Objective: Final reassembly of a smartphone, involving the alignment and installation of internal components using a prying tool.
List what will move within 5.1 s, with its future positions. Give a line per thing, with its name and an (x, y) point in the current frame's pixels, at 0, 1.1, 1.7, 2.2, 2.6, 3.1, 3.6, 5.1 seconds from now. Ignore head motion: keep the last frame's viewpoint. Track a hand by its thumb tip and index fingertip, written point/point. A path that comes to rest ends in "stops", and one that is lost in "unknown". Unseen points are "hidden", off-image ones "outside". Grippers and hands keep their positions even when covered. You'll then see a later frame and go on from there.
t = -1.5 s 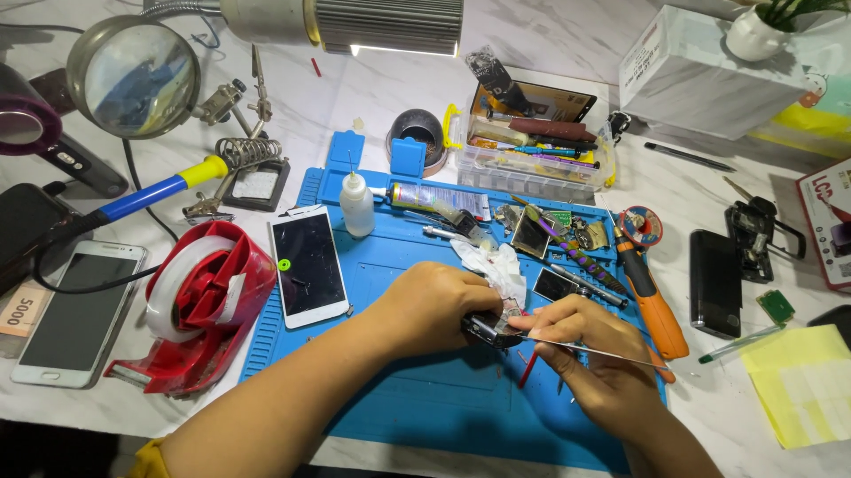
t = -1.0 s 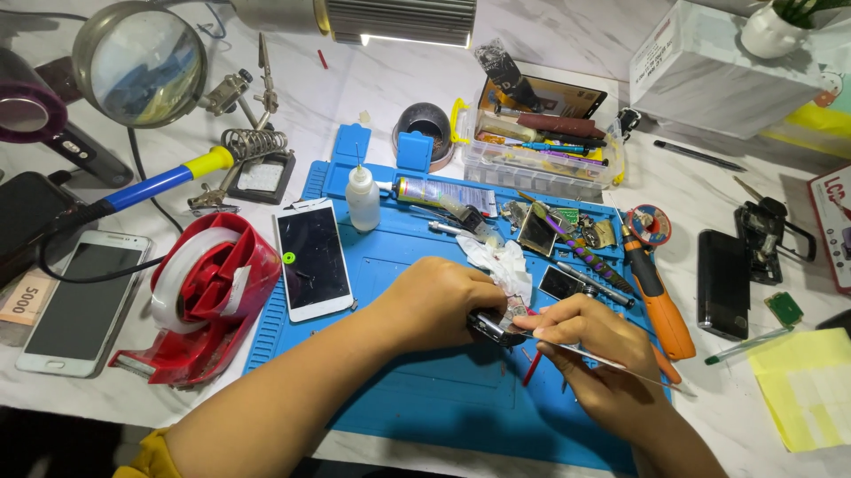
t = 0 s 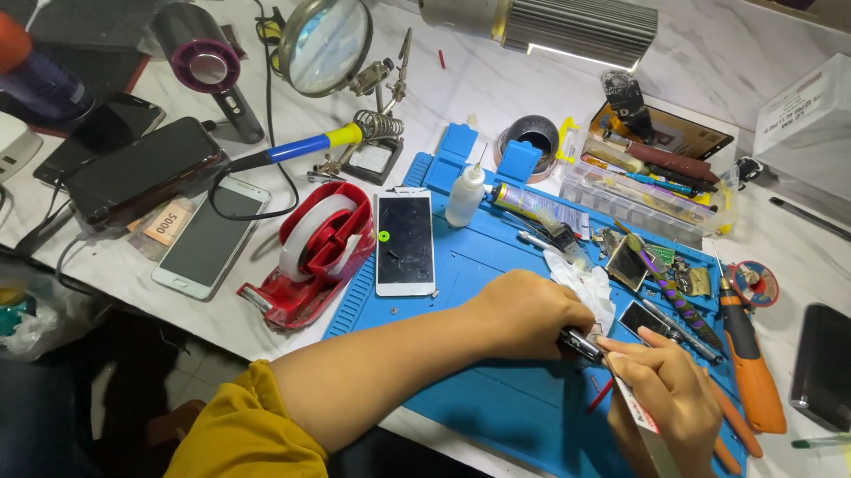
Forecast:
black smartphone body: (578, 345) (578, 322) (576, 329) (570, 335) (568, 339) (565, 345) (560, 347) (565, 340)
flat metal prying tool: (641, 418) (664, 405) (717, 391) (711, 401) (708, 399) (666, 425) (618, 450) (601, 435)
left hand: (571, 350)/(574, 338) (572, 341)/(573, 320) (567, 341)/(579, 329) (565, 348)/(580, 333) (558, 348)/(578, 340) (554, 353)/(573, 343) (543, 346)/(573, 342) (567, 343)/(578, 338)
right hand: (610, 361)/(608, 363) (617, 364)/(627, 363) (667, 365)/(675, 360) (655, 377)/(666, 368) (651, 374)/(652, 365) (628, 382)/(629, 385) (605, 394)/(605, 395) (605, 382)/(597, 388)

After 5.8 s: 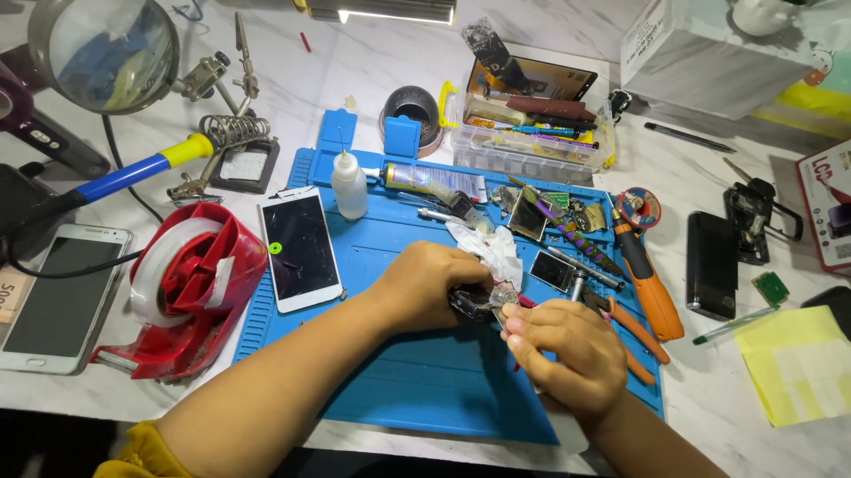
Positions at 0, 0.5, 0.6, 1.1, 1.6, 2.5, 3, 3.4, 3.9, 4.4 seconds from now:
black smartphone body: (469, 304) (473, 311) (473, 311) (471, 308) (475, 313) (502, 277) (480, 293) (481, 293) (484, 292) (487, 310)
flat metal prying tool: (539, 378) (566, 351) (565, 349) (551, 378) (569, 310) (594, 280) (569, 272) (566, 307) (569, 327) (584, 292)
left hand: (476, 304)/(480, 297) (475, 311)/(479, 304) (474, 309)/(481, 303) (467, 310)/(481, 303) (470, 316)/(483, 307) (490, 285)/(490, 262) (483, 323)/(486, 280) (481, 321)/(484, 281) (488, 321)/(473, 285) (491, 331)/(492, 292)
right hand: (515, 344)/(510, 345) (510, 339)/(523, 330) (511, 336)/(520, 327) (508, 337)/(509, 340) (519, 319)/(530, 313) (546, 280)/(553, 274) (527, 280)/(536, 272) (513, 299)/(527, 296) (523, 310)/(535, 307) (527, 305)/(541, 297)

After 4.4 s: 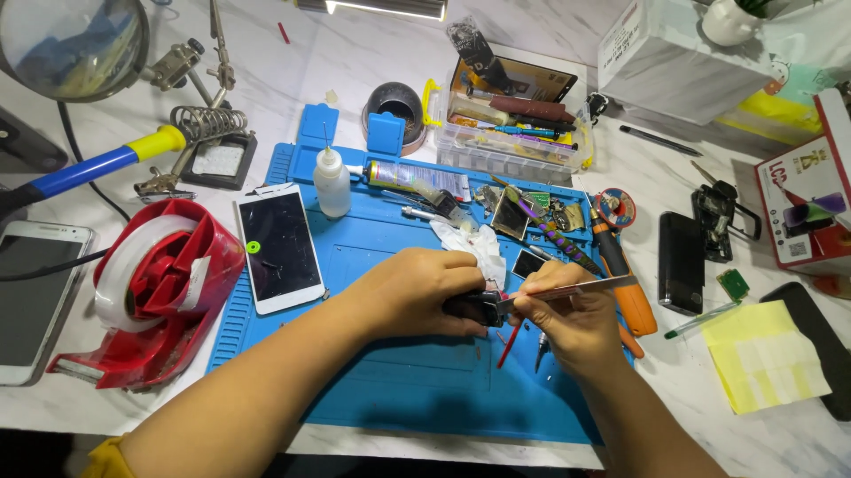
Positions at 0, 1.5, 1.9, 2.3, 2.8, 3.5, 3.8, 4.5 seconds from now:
black smartphone body: (473, 308) (475, 288) (473, 288) (480, 293) (489, 307) (493, 308) (488, 306) (479, 310)
flat metal prying tool: (569, 289) (526, 355) (570, 282) (565, 270) (564, 292) (565, 282) (562, 345) (553, 310)
left hand: (477, 329)/(478, 290) (472, 309)/(464, 284) (471, 310)/(470, 281) (480, 273)/(490, 291) (485, 294)/(502, 302) (490, 297)/(502, 301) (482, 300)/(482, 317) (475, 311)/(476, 310)
right hand: (514, 302)/(527, 294) (496, 306)/(494, 322) (516, 280)/(528, 279) (528, 274)/(541, 270) (510, 305)/(526, 297) (510, 301)/(520, 300) (501, 337)/(509, 331) (503, 318)/(513, 317)

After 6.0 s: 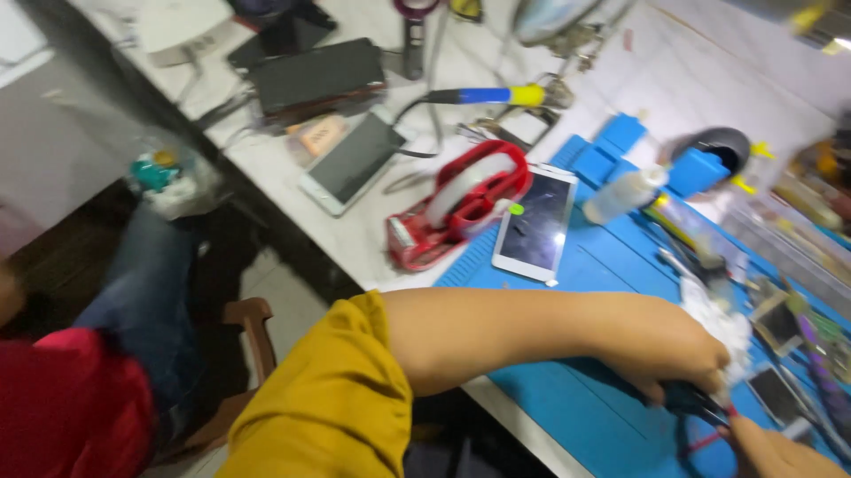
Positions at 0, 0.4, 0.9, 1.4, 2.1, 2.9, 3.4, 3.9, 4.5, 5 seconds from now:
black smartphone body: (691, 401) (680, 401) (681, 391) (689, 386) (723, 381) (686, 359) (685, 267) (712, 297) (694, 317) (690, 357)
flat metal prying tool: (731, 418) (708, 427) (698, 414) (694, 412) (741, 397) (726, 405) (754, 402) (733, 382) (722, 375) (762, 376)
left hand: (648, 405)/(693, 390) (651, 391)/(669, 385) (652, 384)/(688, 375) (694, 416)/(698, 383) (738, 365)/(733, 362) (753, 373)/(782, 341) (741, 235)/(751, 204) (758, 253)/(778, 248) (767, 288)/(787, 293) (776, 353)/(794, 360)
right hand: (719, 459)/(720, 415) (710, 442)/(732, 466) (712, 425)/(681, 400) (704, 425)/(675, 398) (728, 414)/(734, 395) (728, 416)/(734, 412) (752, 417)/(757, 419) (750, 420)/(741, 380) (745, 431)/(729, 396) (780, 410)/(764, 385)

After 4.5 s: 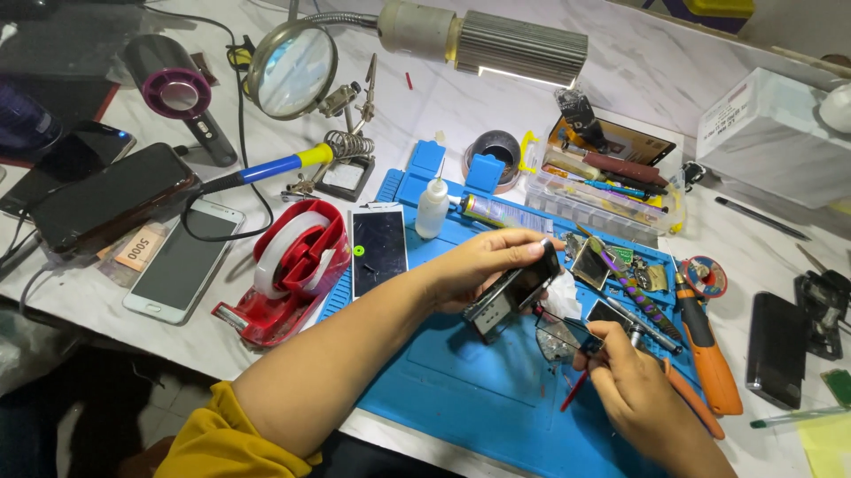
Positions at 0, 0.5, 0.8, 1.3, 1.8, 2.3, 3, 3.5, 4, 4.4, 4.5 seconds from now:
black smartphone body: (512, 292) (515, 327) (517, 321) (545, 341) (553, 357) (567, 332) (574, 344) (570, 339) (564, 324) (562, 304) (564, 305)
flat metal prying tool: (569, 325) (595, 313) (609, 301) (634, 329) (651, 323) hidden hidden hidden (599, 329) (604, 371) (610, 373)
small black plastic frame piece: (589, 344) (587, 331) (606, 336) (607, 338) (594, 366) hidden hidden hidden hidden hidden hidden
left hand: (541, 251)/(566, 246) (560, 300)/(585, 297) (559, 288)/(581, 279) (582, 314)/(590, 285) (587, 334)/(604, 307) (583, 315)/(573, 275) (580, 337)/(586, 285) (569, 336)/(585, 278) (563, 303)/(568, 275) (560, 285)/(552, 276) (561, 288)/(547, 277)
right hand: (598, 364)/(581, 339) (614, 335)/(601, 319) (624, 317)/(619, 313) (627, 334)/(606, 328) (613, 341)/(640, 312) (560, 365)/(579, 334) (570, 368)/(577, 332) (577, 361)/(572, 332) (599, 345)/(585, 333) (565, 371)/(584, 345) (562, 366)/(585, 357)

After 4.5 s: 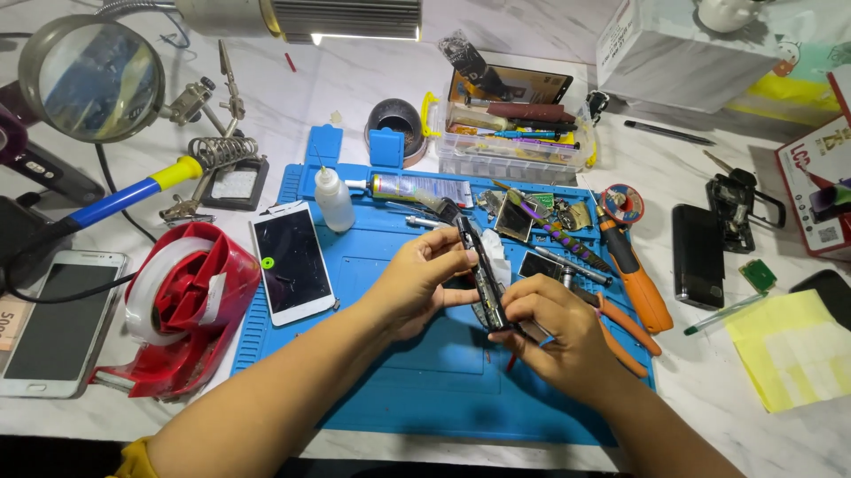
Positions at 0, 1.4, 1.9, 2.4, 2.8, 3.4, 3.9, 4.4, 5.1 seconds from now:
black smartphone body: (481, 274) (480, 280) (465, 285) (484, 294) (476, 299) (481, 309) (476, 315) (476, 324) (474, 309)
flat metal prying tool: (535, 332) (566, 332) (550, 298) (536, 290) (530, 306) (523, 316) (517, 324) (516, 322) (542, 274)
left hand: (477, 256)/(463, 248) (471, 265)/(487, 254) (471, 268)/(492, 228) (470, 287)/(512, 274) (463, 278)/(504, 300) (471, 286)/(504, 315) (470, 273)/(492, 326) (468, 270)/(486, 342) (481, 260)/(494, 299)
right hand: (490, 337)/(508, 322) (530, 332)/(541, 314) (545, 300)/(538, 292) (546, 299)/(537, 295) (538, 313)/(531, 311) (530, 321)/(523, 319) (521, 326)/(515, 328) (523, 324)/(517, 324) (551, 283)/(541, 284)

